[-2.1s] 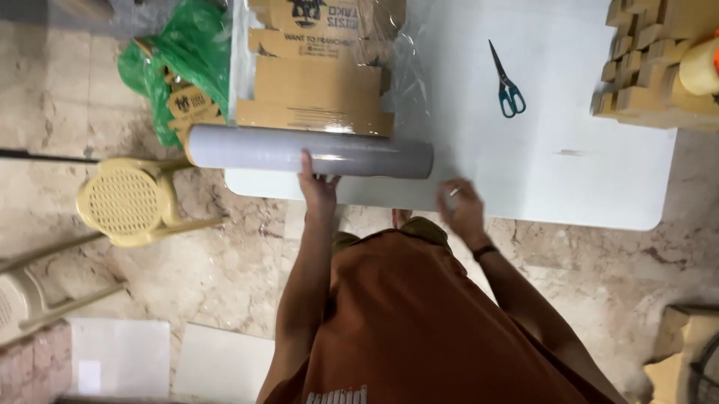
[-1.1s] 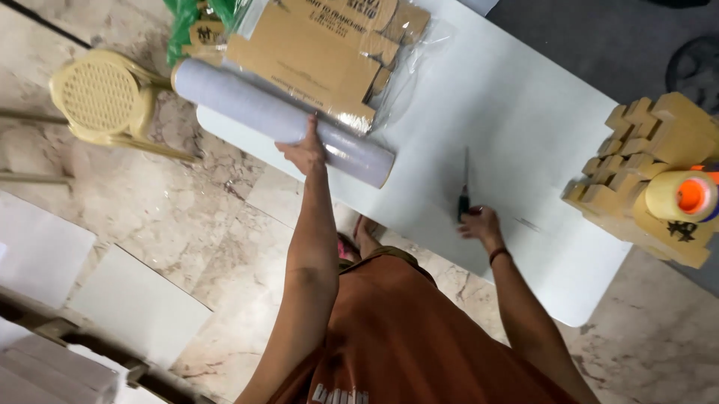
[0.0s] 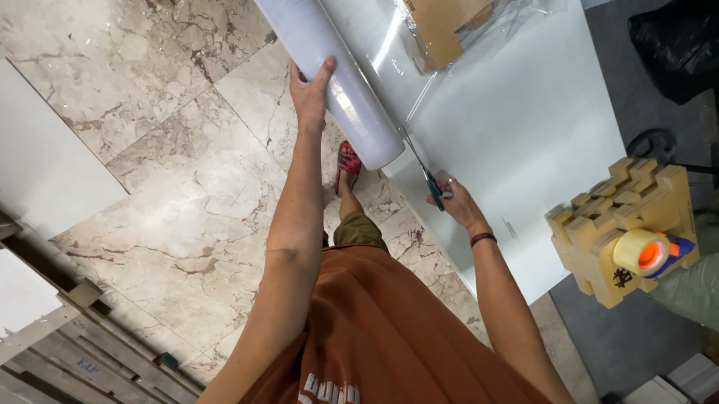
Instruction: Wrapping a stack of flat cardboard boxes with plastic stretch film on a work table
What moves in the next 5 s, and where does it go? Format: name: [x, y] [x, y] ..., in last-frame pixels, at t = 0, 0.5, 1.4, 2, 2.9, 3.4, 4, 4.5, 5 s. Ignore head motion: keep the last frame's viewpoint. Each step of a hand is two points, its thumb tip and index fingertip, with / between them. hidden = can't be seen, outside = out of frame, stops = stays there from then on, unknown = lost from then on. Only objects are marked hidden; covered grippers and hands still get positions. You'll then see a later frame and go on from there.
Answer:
roll of clear stretch film: [330, 70] [319, 71] [308, 108] [258, 226] [388, 264] [407, 265] [409, 243] [414, 252] [437, 251]
teal-handled scissors: [426, 173] [395, 135] outside [482, 261] [526, 260] stops
left hand: [333, 60]/[309, 50] [328, 66]/[302, 56] [313, 129]/[310, 121] [230, 209]/[249, 213] [389, 249]/[381, 246] [388, 274]/[388, 257] [253, 315]/[234, 309] [283, 276]/[268, 264] [290, 84]/[273, 72]
right hand: [427, 198]/[433, 190] [395, 153]/[406, 151] outside [471, 275]/[473, 276] [504, 276]/[515, 272] [423, 295]/[416, 293] [406, 264]/[405, 259] [415, 266]/[409, 267] [421, 175]/[410, 174]

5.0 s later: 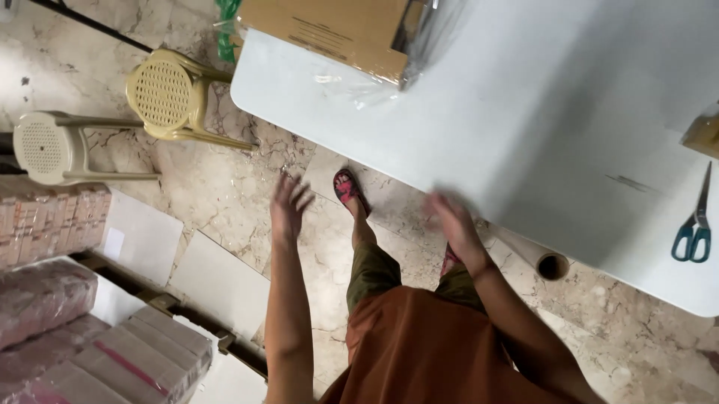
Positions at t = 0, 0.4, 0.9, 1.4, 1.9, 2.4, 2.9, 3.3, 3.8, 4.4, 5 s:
sheet of clear stretch film: [354, 43] [360, 22] [358, 13] [360, 11] outside outside outside outside outside [367, 11] [361, 2]
left hand: [289, 181]/[285, 176] [260, 52]/[238, 30] [244, 50]/[241, 46] [249, 44]/[245, 34] [253, 43]/outside [246, 9]/outside outside outside outside [421, 48]/[418, 45] outside
right hand: [432, 194]/[428, 197] [382, 91]/[379, 94] [393, 114]/[386, 127] [412, 97]/[414, 101] [384, 85]/[392, 51] [391, 63]/[407, 44] outside outside outside [444, 36]/[444, 61] outside/[451, 16]

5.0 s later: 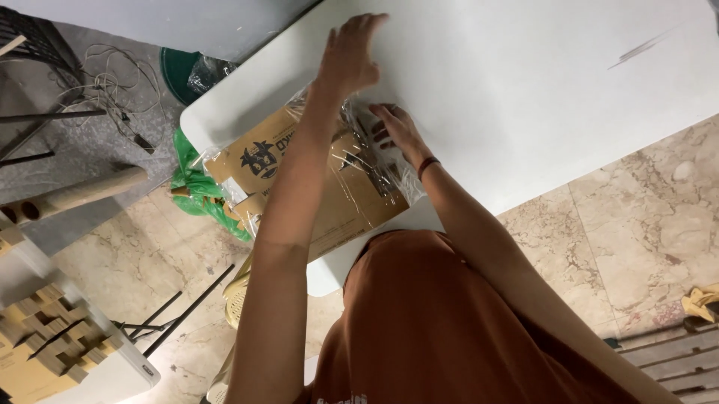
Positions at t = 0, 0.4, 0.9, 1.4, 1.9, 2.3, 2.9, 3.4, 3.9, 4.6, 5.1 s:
left hand: [367, 66]/[385, 24] [349, 69]/[354, 71] [351, 117]/[345, 118] [407, 179]/[399, 176] [404, 174]/[402, 173] [415, 180]/[422, 173] [401, 158]/[402, 156] [396, 164]/[392, 162] [416, 160]/[412, 162] [396, 162]/[390, 159] [415, 160]/[397, 166]
right hand: [371, 107]/[372, 109] [353, 110]/[345, 113] [407, 120]/[399, 115] [402, 153]/[402, 151] [422, 170]/[422, 175] [414, 160]/[412, 172] [404, 167]/[405, 176] [407, 161]/[403, 163] [420, 165]/[404, 174] [406, 178]/[407, 177] [418, 188]/[416, 179]

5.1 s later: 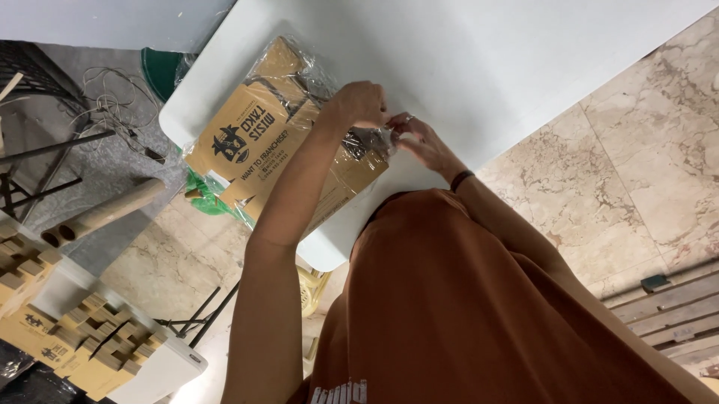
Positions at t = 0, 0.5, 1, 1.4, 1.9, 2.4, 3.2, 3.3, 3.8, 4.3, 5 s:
sheet of clear stretch film: [286, 140] [288, 141] [290, 142] [288, 141] [286, 139] [279, 138] [274, 152] [274, 152] [272, 155] [239, 196] [241, 181]
left hand: [390, 116]/[371, 126] [392, 123]/[386, 127] [384, 125]/[380, 129] [376, 134]/[375, 136] [376, 118]/[376, 130] [328, 84]/[339, 68] [307, 250]/[270, 240] [306, 240]/[274, 231] [290, 224]/[287, 219] [244, 229]/[269, 213] [253, 231]/[256, 226]
right hand: [391, 144]/[389, 135] [405, 155]/[407, 146] [399, 159]/[403, 155] [397, 136]/[398, 143] [383, 130]/[384, 134] [365, 125]/[366, 118] [344, 128]/[364, 113] [334, 168]/[342, 163] [364, 193]/[377, 172] [264, 282]/[258, 274] [285, 248]/[283, 230]

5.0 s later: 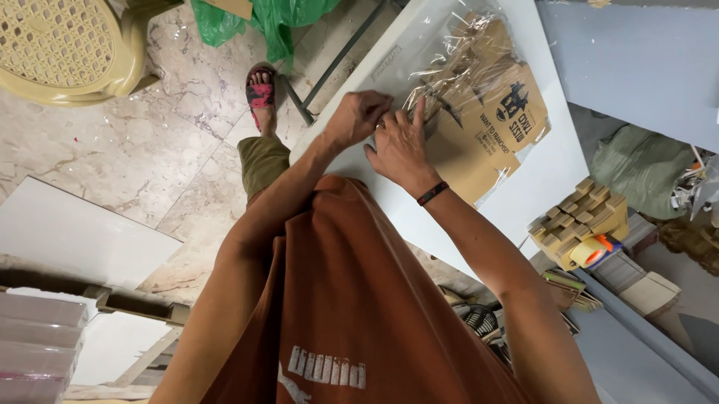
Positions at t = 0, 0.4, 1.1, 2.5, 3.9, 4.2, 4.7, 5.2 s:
sheet of clear stretch film: [472, 110] [469, 116] [459, 120] [522, 160] [495, 162] [485, 153] [496, 163] [504, 165]
left hand: [387, 105]/[390, 105] [408, 107]/[392, 71] [451, 55]/[454, 57] [533, 136]/[543, 114] [531, 175]/[532, 178] [495, 178]/[493, 173] [491, 196]/[484, 195] [475, 205]/[471, 202]
right hand: [364, 148]/[383, 139] [428, 86]/[428, 79] [454, 18]/outside [561, 194]/[561, 189] [471, 196]/[463, 191] [471, 200]/[464, 198] [484, 213]/[483, 211] [493, 233]/[505, 225]

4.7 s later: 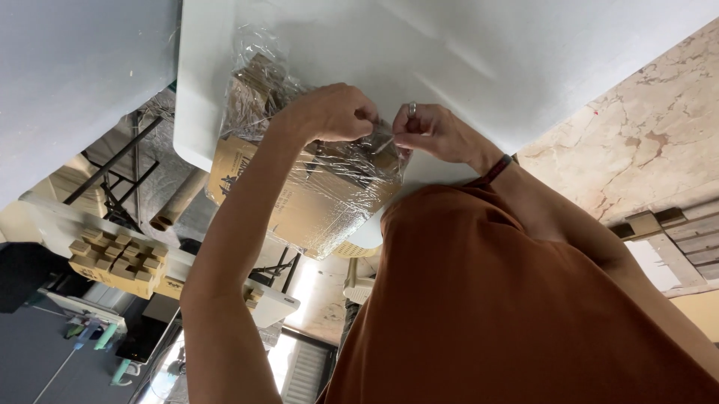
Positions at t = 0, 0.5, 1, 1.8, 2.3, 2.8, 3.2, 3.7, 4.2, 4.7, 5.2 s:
left hand: [366, 128]/[367, 137] [387, 144]/[388, 142] [387, 148]/[380, 152] [391, 142]/[409, 114] [403, 128]/[404, 130] [386, 148]/[393, 152] [392, 137]/[386, 151] [400, 147]/[394, 152] [391, 137]/[389, 149] [375, 123]/[387, 124] [367, 134]/[359, 136]
right hand: [395, 142]/[393, 138] [407, 172]/[389, 156] [416, 141]/[396, 132] [432, 150]/[427, 150] [415, 161]/[412, 149] [421, 155]/[418, 156] [415, 142]/[411, 152] [405, 142]/[402, 145] [400, 148]/[401, 136] [394, 146]/[394, 146] [382, 147]/[389, 151]

